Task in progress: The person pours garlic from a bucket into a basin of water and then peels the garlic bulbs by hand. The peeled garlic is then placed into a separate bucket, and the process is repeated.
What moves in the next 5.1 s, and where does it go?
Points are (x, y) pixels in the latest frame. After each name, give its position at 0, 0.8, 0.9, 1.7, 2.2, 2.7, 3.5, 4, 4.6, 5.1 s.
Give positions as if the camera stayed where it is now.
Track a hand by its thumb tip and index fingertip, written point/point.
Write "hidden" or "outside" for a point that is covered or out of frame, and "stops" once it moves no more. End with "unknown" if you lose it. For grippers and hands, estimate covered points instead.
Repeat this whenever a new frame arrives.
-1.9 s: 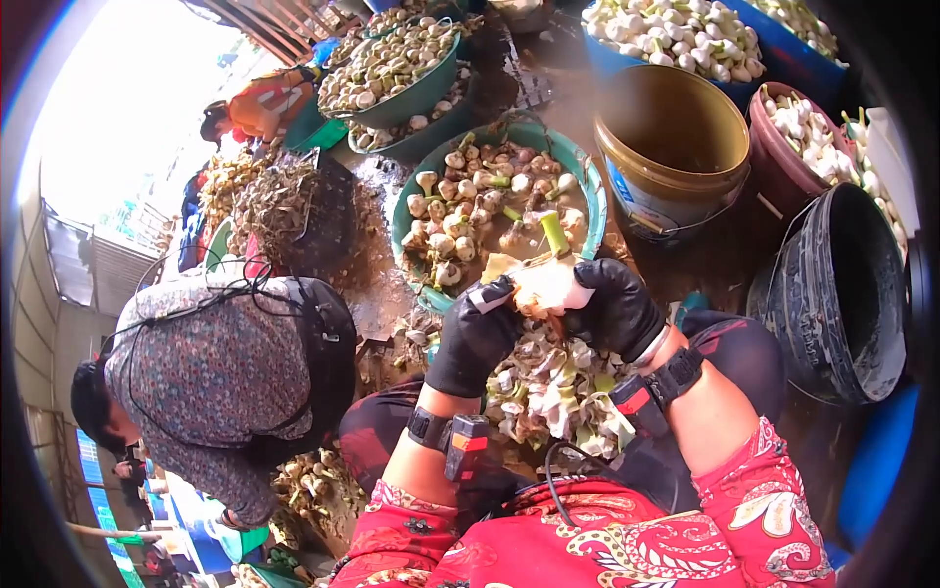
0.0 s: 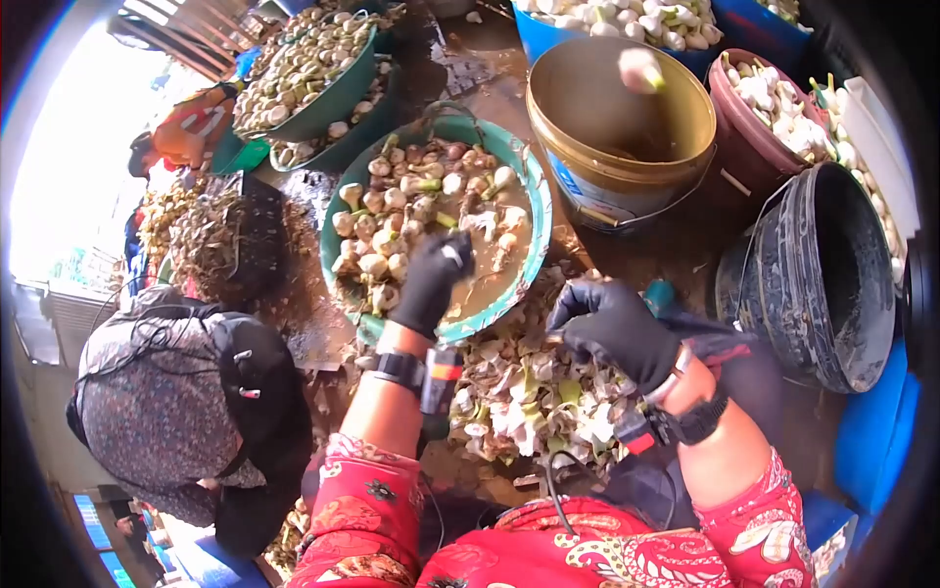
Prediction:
garlic bulb with stem: hidden (529, 298) (529, 303) (525, 307) (513, 308) (521, 310) (512, 345) (456, 308) (481, 196) hidden
left hand: (470, 252)/(474, 240) (491, 302)/(496, 284) (469, 313)/(471, 289) (481, 332)/(488, 314) (461, 310)/(479, 311) (480, 313)/(490, 306) (479, 343)/(484, 323) (418, 312)/(437, 312) (442, 235)/(457, 216) (474, 308)/(470, 288)
right hand: (565, 333)/(556, 330) (529, 321)/(522, 263) (532, 317)/(525, 272) (531, 313)/(515, 287) (504, 325)/(494, 290) (511, 315)/(506, 276) (512, 305)/(500, 315) (540, 374)/(523, 343) (541, 382)/(532, 376) (607, 287)/(593, 277)

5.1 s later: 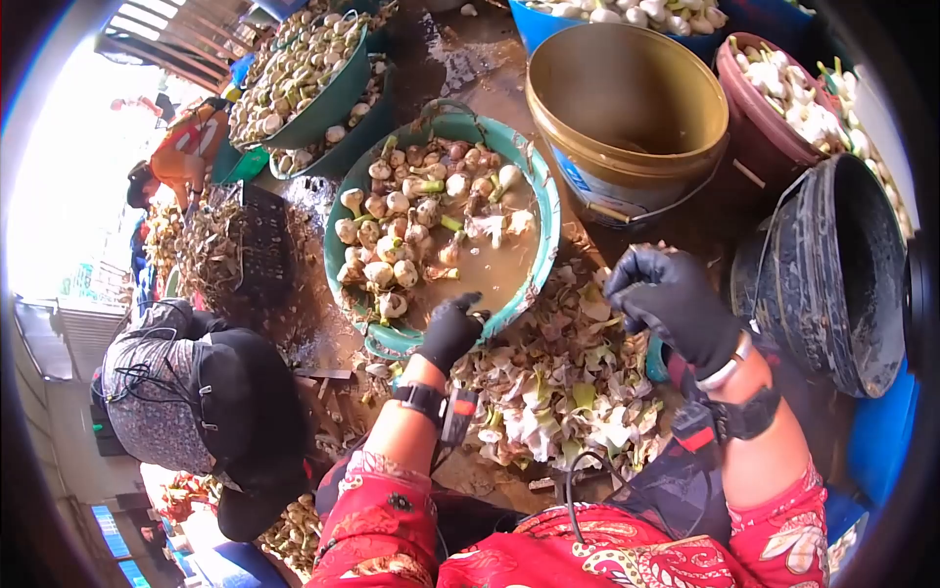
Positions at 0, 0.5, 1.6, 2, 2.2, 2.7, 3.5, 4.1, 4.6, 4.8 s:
garlic bulb with stem: hidden (443, 262) (555, 299) (527, 335) (527, 329) (529, 336) (538, 338) (552, 317) (563, 317) (542, 335)
left hand: (483, 317)/(478, 296) (441, 271)/(444, 262) (516, 379)/(511, 351) (491, 327)/(501, 308) (489, 338)/(498, 324) (494, 341)/(502, 324) (505, 350)/(511, 327) (503, 336)/(508, 324) (483, 353)/(483, 307) (505, 352)/(504, 306)
right hand: (622, 304)/(607, 293) (576, 308)/(573, 276) (542, 346)/(544, 269) (530, 367)/(523, 296) (517, 368)/(521, 292) (528, 372)/(523, 300) (547, 320)/(518, 307) (536, 361)/(535, 299) (558, 353)/(544, 295) (523, 365)/(532, 286)

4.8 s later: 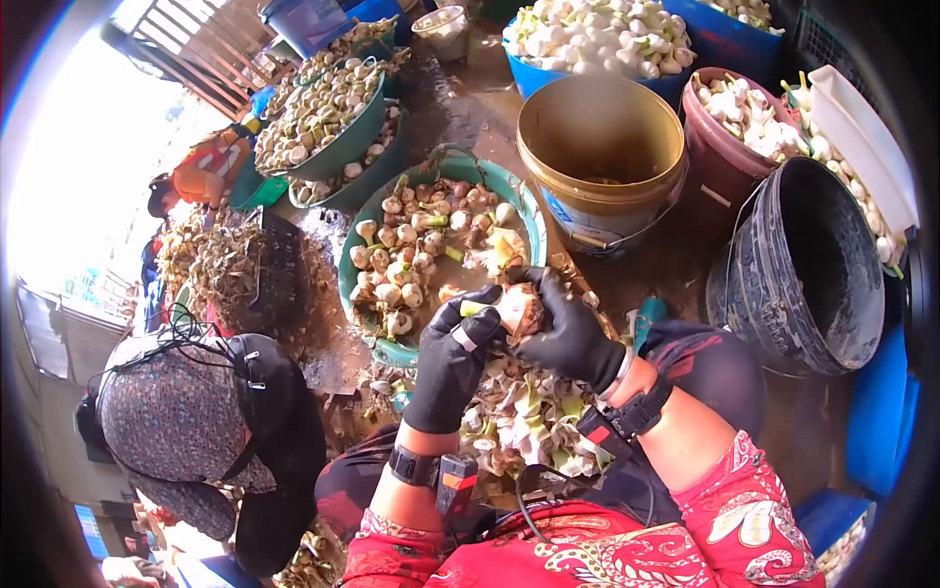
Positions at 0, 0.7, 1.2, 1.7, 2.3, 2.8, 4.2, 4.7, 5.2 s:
garlic bulb with stem: (519, 309) (464, 296) (621, 168) hidden hidden hidden hidden hidden hidden
garlic bulb with stem: hidden hidden hidden (463, 294) (504, 310) (515, 304) (519, 329) (470, 315) (496, 321)
left hand: (489, 316)/(490, 288) (449, 308)/(455, 302) (459, 310)/(452, 295) (453, 294)/(456, 283) (471, 309)/(480, 299) (485, 301)/(488, 292) (468, 314)/(478, 288) (450, 312)/(458, 299) (473, 317)/(470, 294)
right hand: (504, 332)/(512, 275) (522, 377)/(522, 369) (547, 343)/(535, 339) (521, 318)/(524, 306) (493, 345)/(505, 284) (502, 333)/(514, 279) (527, 311)/(508, 317) (514, 341)/(512, 334) (509, 324)/(502, 297)

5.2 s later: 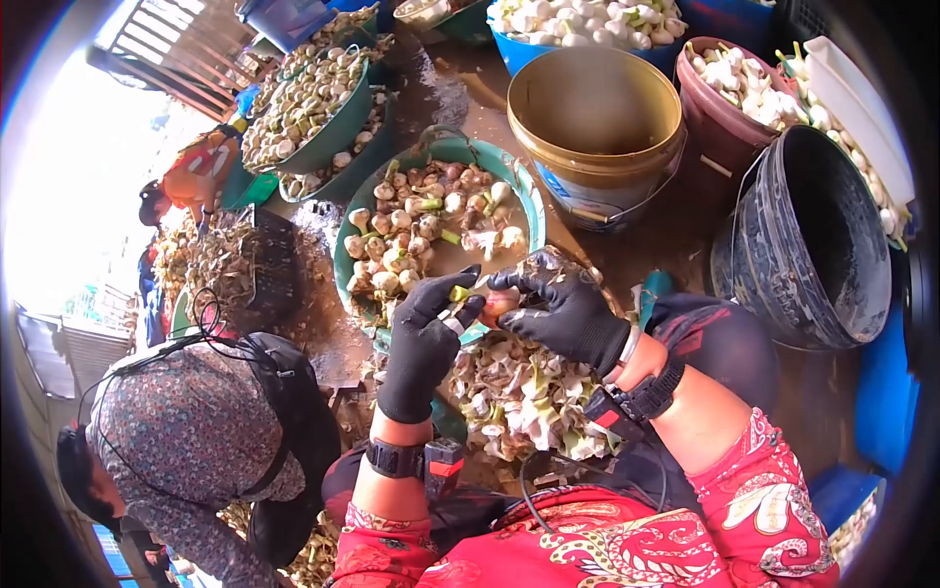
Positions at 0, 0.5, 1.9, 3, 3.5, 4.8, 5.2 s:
garlic bulb with stem: (499, 306) (462, 283) hidden hidden hidden hidden hidden
large garlic bulb with stem: (513, 237) (513, 237) (513, 237) (514, 283) (527, 266) (520, 300) (513, 308)
left hand: (475, 302)/(470, 279) (427, 283)/(440, 277) (485, 268)/(484, 244) (472, 294)/(474, 272) (482, 294)/(484, 281) (468, 308)/(476, 296) (471, 287)/(474, 259)
right hand: (513, 307)/(504, 280) (536, 311)/(538, 301) (587, 201)/(580, 193) (509, 307)/(502, 244) (516, 301)/(522, 237) (534, 257)/(505, 285) (524, 271)/(508, 294)

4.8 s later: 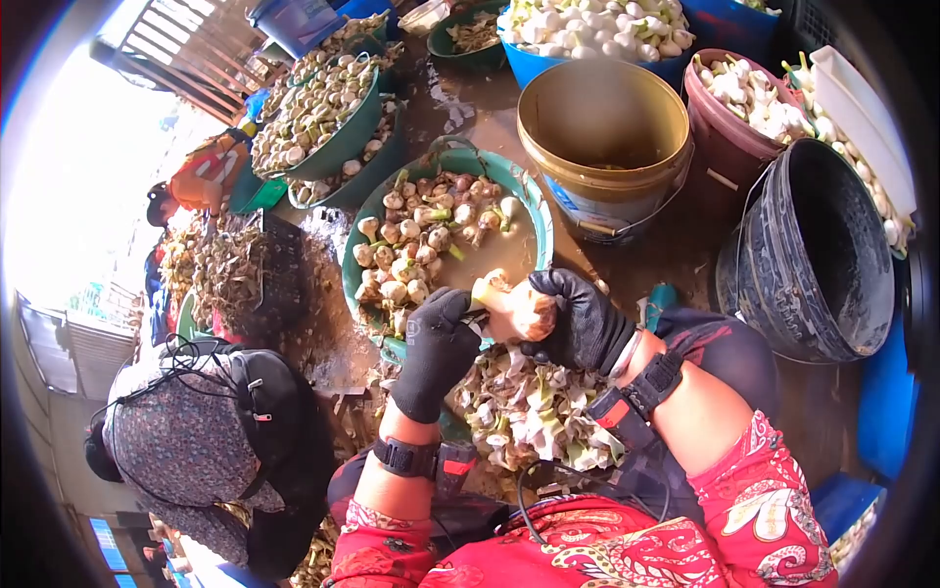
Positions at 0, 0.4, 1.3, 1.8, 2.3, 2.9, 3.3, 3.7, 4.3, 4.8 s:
large garlic bulb with stem: (527, 313) (520, 321) (505, 332) (434, 309) (485, 115) hidden hidden hidden hidden hidden
large garlic bulb with green stem: hidden hidden hidden (483, 287) (483, 287) (488, 279) (492, 273) (509, 306) (531, 315) (518, 310)
left hand: (477, 321)/(485, 309) (480, 301)/(483, 273) (477, 317)/(483, 302) (423, 320)/(421, 308) (427, 209)/(438, 194) (493, 283)/(504, 269) (473, 294)/(479, 283) (478, 298)/(488, 295) (478, 315)/(487, 300) (475, 316)/(474, 285)
right hand: (543, 273)/(515, 299) (533, 286)/(517, 309) (527, 311)/(510, 296) (548, 324)/(549, 316) (554, 353)/(550, 341) (573, 260)/(573, 249) (512, 309)/(525, 253) (505, 338)/(511, 272) (543, 278)/(518, 294) (516, 331)/(509, 290)

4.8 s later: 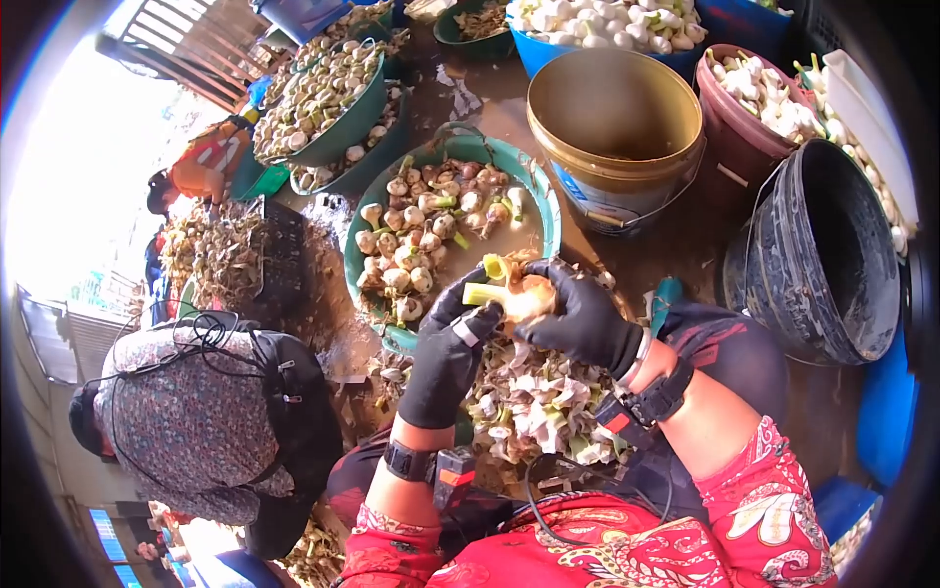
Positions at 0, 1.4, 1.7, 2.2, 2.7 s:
large garlic bulb with green stem: (530, 300) (620, 99) hidden hidden hidden
garlic bulb with long stem: (408, 309) (408, 309) (408, 309) (412, 292) (473, 279)
left hand: (484, 306)/(482, 273) (406, 275)/(406, 260) (409, 327)/(397, 319) (420, 303)/(410, 299) (487, 295)/(475, 267)
right hand: (526, 322)/(518, 279) (571, 306)/(565, 304) (543, 287)/(552, 295) (525, 303)/(530, 307) (493, 274)/(491, 277)

